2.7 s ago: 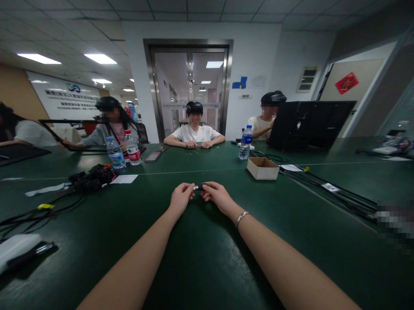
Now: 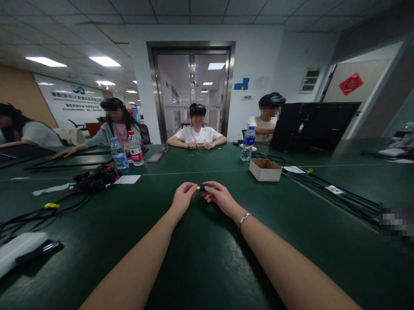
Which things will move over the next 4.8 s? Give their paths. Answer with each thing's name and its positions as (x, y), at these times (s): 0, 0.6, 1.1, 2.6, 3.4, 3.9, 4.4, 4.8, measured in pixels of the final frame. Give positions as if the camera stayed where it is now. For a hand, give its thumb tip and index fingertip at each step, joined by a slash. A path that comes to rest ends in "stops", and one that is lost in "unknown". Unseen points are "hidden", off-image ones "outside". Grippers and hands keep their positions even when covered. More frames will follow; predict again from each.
small black USB device with silver tip: (202, 188) (202, 187) (201, 190) (202, 198) (298, 203) (348, 206) hidden hidden
small black USB device with silver tip: (39, 251) (39, 251) (39, 251) (39, 251) hidden hidden (75, 236) (156, 205)
left hand: (198, 185)/(196, 187) (198, 186)/(197, 186) (196, 182)/(194, 195) (200, 187)/(196, 200) unknown
right hand: (205, 188)/(203, 185) (204, 189)/(204, 185) (203, 195)/(203, 188) (198, 201)/(198, 197) (285, 197)/(289, 201) (338, 200)/(344, 206) (339, 203)/(346, 212) (332, 202)/(341, 205)

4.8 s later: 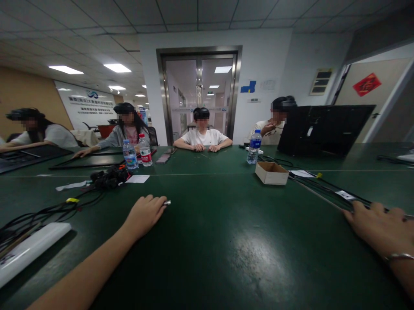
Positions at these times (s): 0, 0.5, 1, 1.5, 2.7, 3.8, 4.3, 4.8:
small black USB device with silver tip: (166, 203) (207, 193) (201, 184) (205, 186) (213, 191) stops
left hand: (165, 207)/(167, 202) (207, 197)/(208, 194) (202, 185)/(202, 186) (204, 184)/(205, 186) (207, 188)/(207, 185) (207, 187)/(208, 185) (208, 188)/(207, 187) (208, 188)/(206, 190)
right hand: (341, 208)/(351, 212) (335, 204)/(341, 205) (215, 196)/(213, 194) (209, 194)/(210, 186) (209, 195)/(208, 191) stops

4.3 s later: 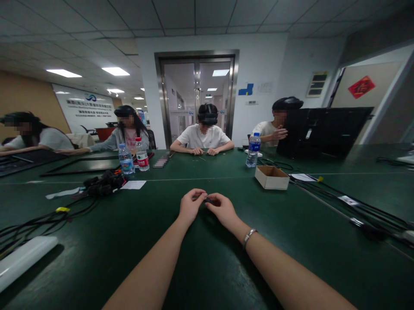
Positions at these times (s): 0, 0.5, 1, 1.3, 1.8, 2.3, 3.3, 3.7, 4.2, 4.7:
left hand: (206, 194)/(205, 193) (207, 194)/(204, 197) (206, 195)/(205, 191) (206, 196)/(205, 193) (205, 195)/(205, 194) (205, 193)/(203, 197) (204, 193)/(202, 197) (204, 193)/(201, 184) (202, 194)/(200, 190) (203, 196)/(202, 191)

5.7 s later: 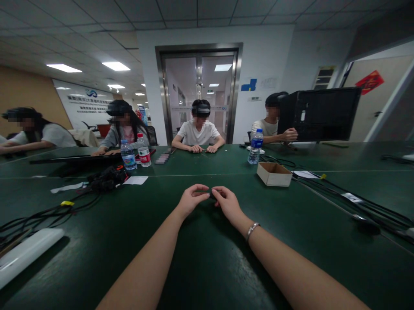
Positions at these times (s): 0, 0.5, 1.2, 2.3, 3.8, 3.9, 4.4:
left hand: (210, 194)/(208, 189) (210, 195)/(208, 191) (211, 197)/(211, 193) (207, 196)/(206, 192) (206, 188)/(206, 199) stops

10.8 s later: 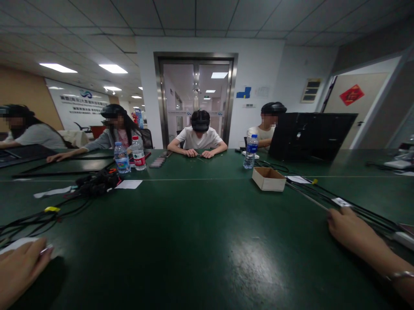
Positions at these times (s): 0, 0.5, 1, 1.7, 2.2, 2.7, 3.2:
right hand: (324, 216)/(325, 221) (204, 214)/(201, 214) (212, 209)/(208, 201) (214, 210)/(207, 197) (214, 206)/(211, 201) stops

